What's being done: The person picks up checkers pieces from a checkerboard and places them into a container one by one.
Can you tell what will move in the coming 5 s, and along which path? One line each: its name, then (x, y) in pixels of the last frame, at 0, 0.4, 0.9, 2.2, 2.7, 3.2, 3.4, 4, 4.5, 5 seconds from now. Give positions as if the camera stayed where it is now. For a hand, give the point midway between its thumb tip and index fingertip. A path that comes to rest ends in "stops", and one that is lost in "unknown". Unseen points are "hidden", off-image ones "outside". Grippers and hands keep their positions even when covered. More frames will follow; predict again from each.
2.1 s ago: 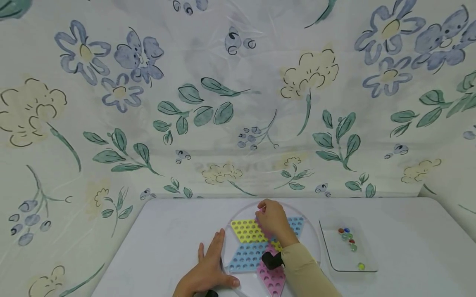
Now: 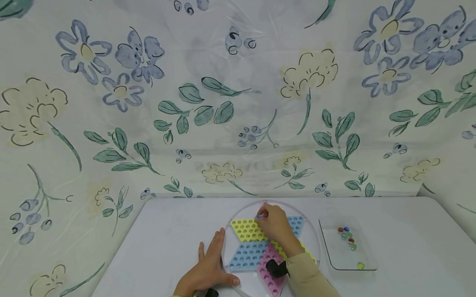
light blue glass marble: (260, 217) (262, 218) (266, 221) (295, 224) (303, 224) (313, 223) (316, 222) (323, 223) (326, 226) hidden
right hand: (244, 217) (246, 218) (251, 221) (280, 223) (288, 221) (297, 221) (300, 220) (309, 221) stops

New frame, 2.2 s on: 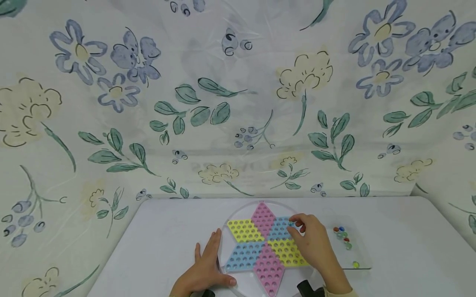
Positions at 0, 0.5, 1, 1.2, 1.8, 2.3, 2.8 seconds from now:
light blue glass marble: (291, 224) (299, 224) (309, 223) (312, 222) (319, 223) (321, 226) hidden
right hand: (276, 223) (284, 221) (293, 221) (296, 220) (305, 221) stops

